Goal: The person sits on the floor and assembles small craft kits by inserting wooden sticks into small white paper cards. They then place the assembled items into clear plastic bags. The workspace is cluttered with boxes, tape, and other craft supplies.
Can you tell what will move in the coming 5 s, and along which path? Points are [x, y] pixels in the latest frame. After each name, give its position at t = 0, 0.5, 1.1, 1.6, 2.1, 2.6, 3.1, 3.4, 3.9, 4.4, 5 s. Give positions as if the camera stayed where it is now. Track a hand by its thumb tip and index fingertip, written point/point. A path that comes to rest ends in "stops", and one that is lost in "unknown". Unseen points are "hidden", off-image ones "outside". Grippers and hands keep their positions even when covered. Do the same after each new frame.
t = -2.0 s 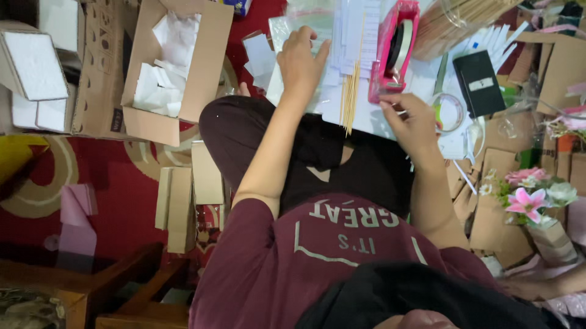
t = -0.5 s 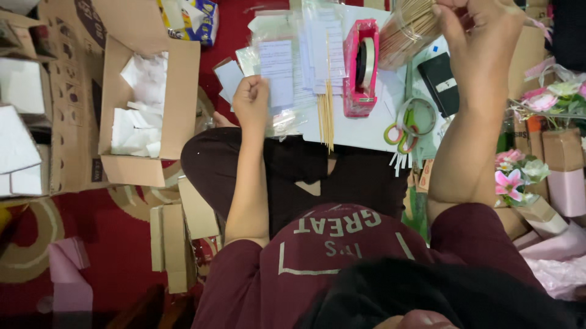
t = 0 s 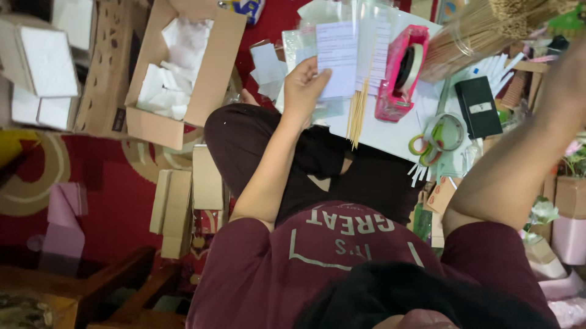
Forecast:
white printed card in clear sleeve: [337, 59] [351, 55] [342, 52] [356, 56] [367, 56] [366, 61] [392, 61] [398, 57] [389, 52] stops
thin wooden skewer: hidden hidden [348, 79] [359, 84] [369, 85] [367, 92] [386, 91] [389, 88] [382, 87] stops
left hand: [329, 70]/[327, 56] [342, 69]/[345, 51] [349, 70]/[341, 55] [362, 71]/[353, 60] [373, 88]/[370, 78] [368, 86]/[368, 86] [390, 81]/[389, 83] [397, 77]/[395, 81] [390, 74]/[390, 77] [389, 77]/[390, 79] [389, 79]/[390, 80]

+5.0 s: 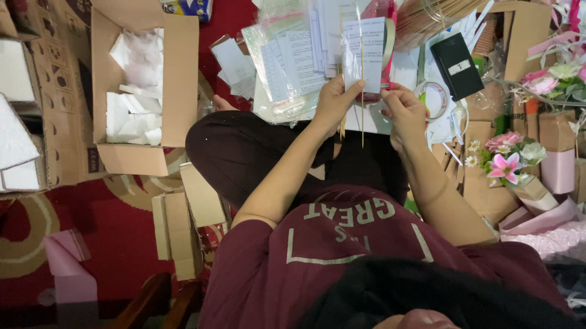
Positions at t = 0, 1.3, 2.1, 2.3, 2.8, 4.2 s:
white printed card in clear sleeve: [363, 55] [336, 47] [328, 54] [322, 50] [324, 54] [342, 56]
thin wooden skewer: [363, 92] [347, 85] [337, 89] [334, 85] [332, 88] [349, 95]
left hand: [366, 81]/[367, 81] [348, 78]/[347, 76] [341, 85]/[337, 82] [337, 81]/[334, 78] [336, 87]/[333, 84] [350, 91]/[349, 85]
right hand: [382, 92]/[383, 96] [358, 122]/[380, 96] [384, 90]/[397, 76] [348, 110]/[369, 82] [386, 76]/[383, 67] [349, 47]/[343, 41]

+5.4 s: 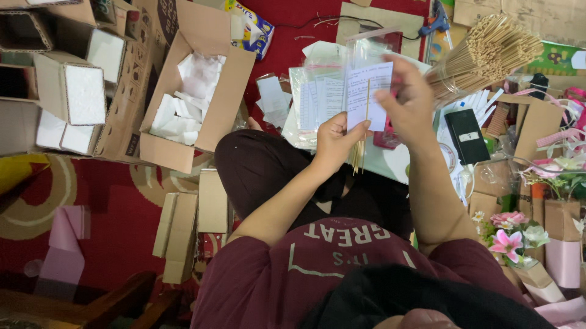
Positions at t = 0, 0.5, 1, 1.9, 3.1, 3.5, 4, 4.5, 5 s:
white printed card in clear sleeve: [369, 96] [368, 106] [363, 102] [376, 104] [384, 124] [378, 128] [378, 127] [380, 132] [376, 126]
thin wooden skewer: [366, 124] [363, 130] [364, 129] [383, 133] [375, 151] [371, 153] [370, 153] [373, 158] [383, 162]
left hand: [367, 123]/[367, 119] [367, 129]/[365, 131] [368, 125]/[365, 126] [376, 107]/[367, 92] [391, 124]/[390, 123] [387, 123]/[388, 121] [387, 123]/[386, 122] [388, 126]/[387, 126] [378, 122]/[380, 120]
right hand: [377, 89]/[382, 59] [364, 101]/[367, 87] [371, 112]/[377, 89] [380, 135]/[380, 136] [401, 115]/[403, 120] [402, 123]/[405, 124] [397, 131]/[399, 132] [397, 134]/[397, 139] [416, 146]/[417, 146]

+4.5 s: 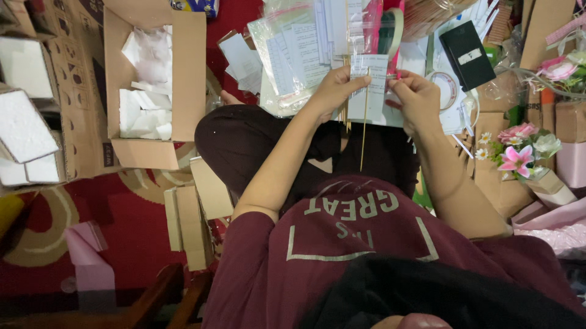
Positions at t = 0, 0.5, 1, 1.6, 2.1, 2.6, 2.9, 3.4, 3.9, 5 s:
white printed card in clear sleeve: [367, 87] [360, 77] [364, 98] [360, 97] [359, 104] [374, 115] [378, 118] [368, 126] [315, 72] [352, 30]
thin wooden skewer: [364, 120] [376, 119] [388, 127] [387, 130] [394, 138] [395, 154] [390, 152] [377, 161] [337, 124] [355, 62]
left hand: [375, 78]/[374, 78] [363, 76]/[365, 72] [365, 101]/[364, 104] [363, 111]/[363, 103] [388, 141]/[356, 109] [391, 155]/[351, 106] [391, 155]/[357, 107] [378, 157]/[356, 121] [332, 109]/[304, 80] [314, 56]/[291, 48]
right hand: [387, 81]/[388, 86] [411, 93]/[413, 93] [397, 128]/[398, 126] [392, 130]/[392, 128] [406, 137]/[395, 135] [391, 157]/[398, 133] [387, 151]/[392, 148] [375, 158]/[379, 157] [386, 140]/[386, 126] [416, 112]/[412, 106]

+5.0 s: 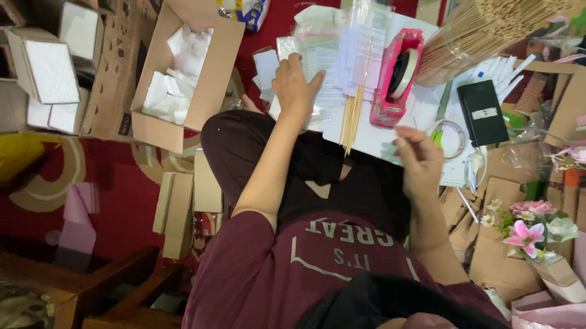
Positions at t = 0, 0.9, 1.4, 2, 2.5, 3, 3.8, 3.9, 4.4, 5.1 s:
white printed card in clear sleeve: hidden [312, 69] [310, 62] [307, 66] [310, 82] [319, 86] [322, 89] [325, 89] [328, 93] [328, 93]
left hand: [323, 71]/[303, 59] [302, 67]/[296, 75] [300, 63]/[301, 62] [297, 77]/[301, 74] [297, 89]/[308, 82] [304, 91]/[314, 86] [327, 104]/[314, 85] [328, 104]/[313, 83] [335, 115]/[320, 89] [334, 123]/[330, 116]
right hand: [401, 139]/[398, 132] [437, 92]/[437, 94] [477, 66]/[493, 58] [470, 17]/[486, 4] [507, 3]/[502, 5] [437, 58]/[440, 54] [336, 124]/[345, 105] [342, 125]/[343, 118] [346, 126]/[344, 125] [337, 132]/[337, 130]

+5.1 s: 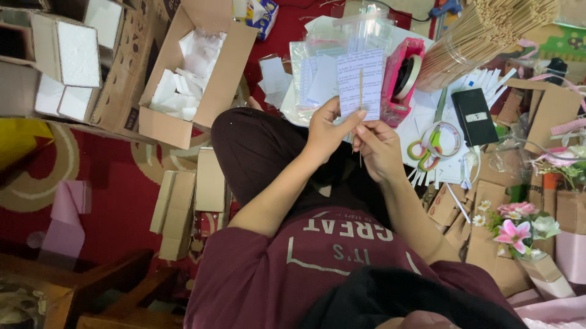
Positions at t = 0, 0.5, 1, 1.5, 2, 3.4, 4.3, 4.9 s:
white printed card in clear sleeve: [360, 86] [350, 78] [391, 74] [390, 76] [384, 75] [394, 77] [382, 70] [377, 70]
thin wooden skewer: [361, 119] [353, 111] [386, 108] [385, 112] [386, 114] [390, 114] [379, 106] [380, 104]
left hand: [364, 113]/[359, 108] [357, 104]/[355, 102] [392, 98]/[391, 94] [392, 99]/[392, 98] [390, 98]/[390, 95] [395, 101]/[395, 101] [381, 99]/[378, 99] [387, 96]/[383, 94]
right hand: [359, 127]/[359, 125] [392, 111]/[397, 101] [409, 90]/[409, 97] [404, 92]/[407, 97] [403, 94]/[411, 99] [401, 116]/[402, 118] [407, 121]/[411, 125] [402, 118]/[403, 120]

